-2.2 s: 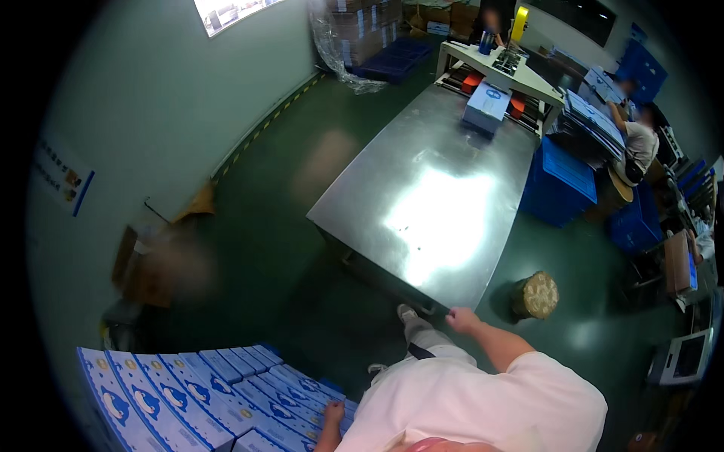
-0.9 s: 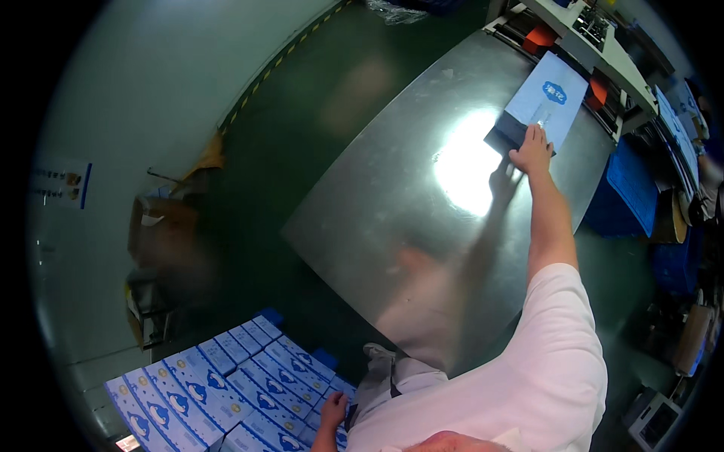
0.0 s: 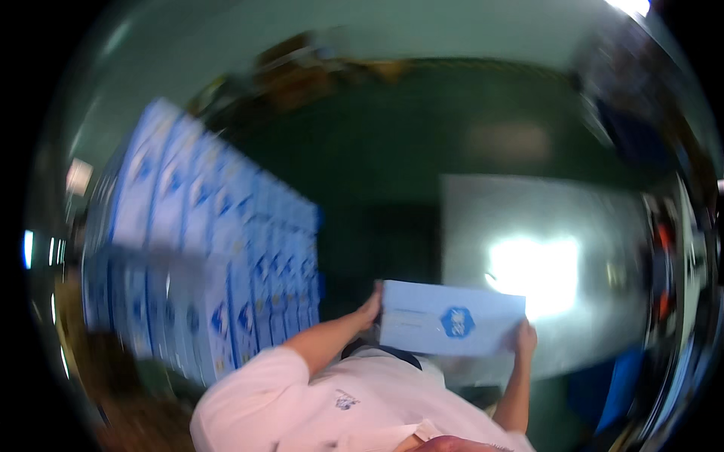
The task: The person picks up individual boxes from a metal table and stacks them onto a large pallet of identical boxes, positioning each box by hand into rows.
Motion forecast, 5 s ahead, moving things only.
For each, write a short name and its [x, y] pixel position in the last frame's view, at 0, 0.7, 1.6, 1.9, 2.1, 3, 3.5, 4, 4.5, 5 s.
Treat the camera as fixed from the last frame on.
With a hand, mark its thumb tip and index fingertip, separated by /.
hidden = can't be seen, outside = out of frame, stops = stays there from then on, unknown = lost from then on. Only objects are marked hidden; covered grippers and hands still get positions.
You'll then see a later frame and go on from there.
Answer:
light blue printed carton: [452, 319] [196, 346] [143, 321] [139, 308] [138, 306] stops
left hand: [384, 282]/[399, 292] [189, 356]/[181, 335] [160, 322]/[144, 322] [152, 310]/[137, 310] [149, 311]/[135, 308] [169, 315]/[156, 313] [276, 329]/[273, 314] [340, 325]/[338, 317] [345, 328]/[340, 322] [349, 337]/[342, 332]
right hand: [524, 319]/[523, 322] [311, 300]/[316, 286] [273, 344]/[276, 337] [277, 340]/[280, 332] [280, 338]/[283, 330] [307, 354]/[317, 347] [365, 341]/[376, 336] [498, 316]/[505, 316] [572, 305]/[584, 301] [610, 279]/[622, 278]

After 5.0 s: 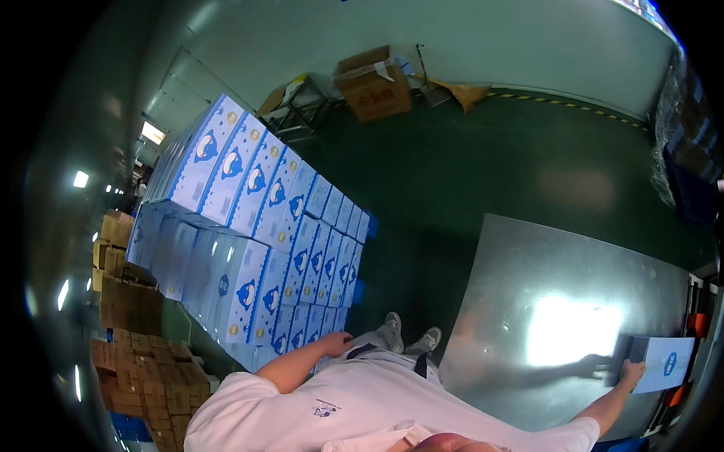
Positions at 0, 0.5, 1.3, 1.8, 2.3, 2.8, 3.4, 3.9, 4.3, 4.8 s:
light blue printed carton: [662, 364] [652, 358] [456, 348] [377, 319] [187, 295] [181, 270] [186, 261] [191, 261] [198, 256] [200, 257]
left hand: [352, 348]/[348, 342] [367, 352]/[365, 346] [418, 298]/[432, 302] [336, 306]/[330, 276] [165, 346]/[167, 335] [183, 306]/[180, 315] [167, 293]/[171, 302] [169, 291]/[169, 292] [173, 291]/[171, 297] [168, 290]/[167, 291]
right hand: [630, 359]/[643, 360] [619, 363]/[636, 362] [535, 365]/[542, 370] [484, 309]/[484, 311] [169, 284]/[163, 251] [289, 327]/[291, 317] [294, 312]/[298, 303] [410, 333]/[417, 336] [303, 265]/[310, 266] [250, 273]/[269, 258]

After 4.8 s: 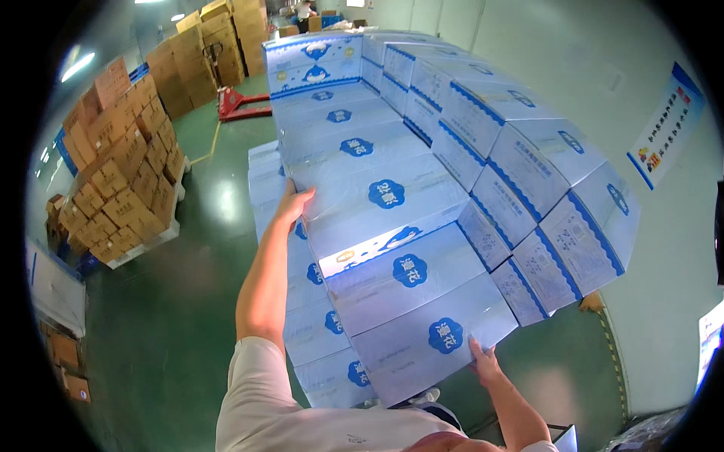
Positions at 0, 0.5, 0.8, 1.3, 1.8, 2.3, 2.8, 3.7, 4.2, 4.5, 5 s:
light blue printed carton: [386, 203] [398, 209] [386, 201] [375, 191] stops
light blue printed carton: hidden hidden hidden hidden hidden hidden outside outside [511, 451] [512, 407] [419, 277]
left hand: [314, 188]/[298, 175] [321, 184]/[293, 172] [319, 189]/[300, 177] [400, 260]/[393, 239] outside/[486, 439] [439, 432]/[432, 423] [472, 448]/[469, 438] [507, 449]/[499, 443] [501, 449]/[506, 413] [363, 397]/[363, 351] [364, 332]/[323, 315]
right hand: [472, 341]/[485, 335] [482, 342]/[484, 339] [477, 336]/[484, 331] outside outside outside outside outside outside [565, 426]/[580, 400] [473, 438]/[473, 433]

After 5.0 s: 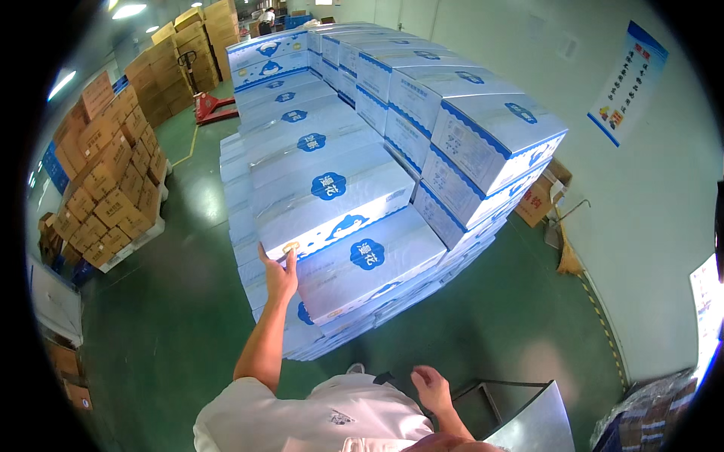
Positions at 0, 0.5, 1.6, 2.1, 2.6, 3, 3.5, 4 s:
left hand: [292, 252]/[261, 242] [318, 256]/[286, 238] [414, 374]/[410, 366] [410, 384]/[405, 371] [438, 389]/[424, 380] [435, 394]/[428, 383] [482, 413]/[467, 412] [481, 428]/[477, 405]
right hand: [416, 374]/[418, 369] [415, 368]/[420, 360] outside outside outside outside outside outside

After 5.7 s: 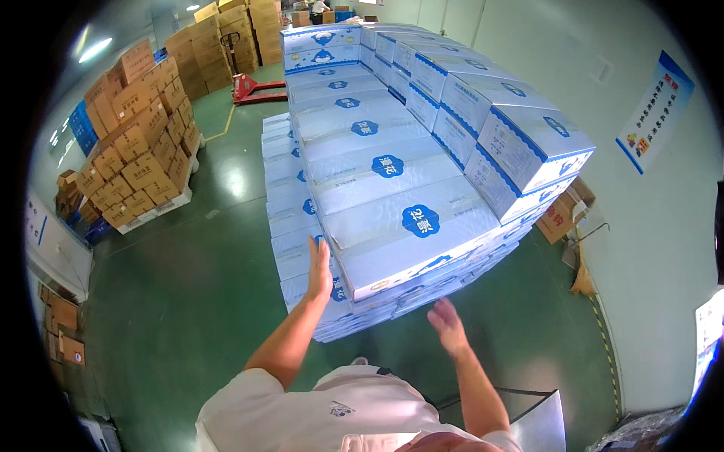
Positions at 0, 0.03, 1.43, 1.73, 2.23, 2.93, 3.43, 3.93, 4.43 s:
right hand: [430, 316]/[442, 299] [428, 325]/[439, 309] [426, 418]/[431, 417] [428, 417]/[432, 417] [429, 422]/[432, 424] [443, 434]/[440, 432] outside/[455, 450] outside outside

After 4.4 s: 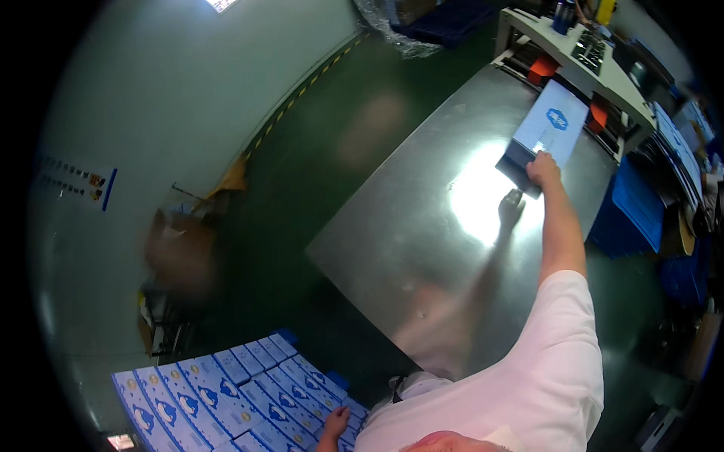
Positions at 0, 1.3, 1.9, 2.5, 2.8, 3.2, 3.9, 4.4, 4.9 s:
light blue printed carton: [549, 129] [404, 341] [389, 350] outside outside stops
left hand: [347, 409]/[346, 409] [336, 355]/[361, 344] [357, 395]/[337, 378] outside unknown
right hand: [533, 164]/[541, 156] [455, 315]/[466, 299] [398, 300]/[404, 291] outside/[272, 451] unknown

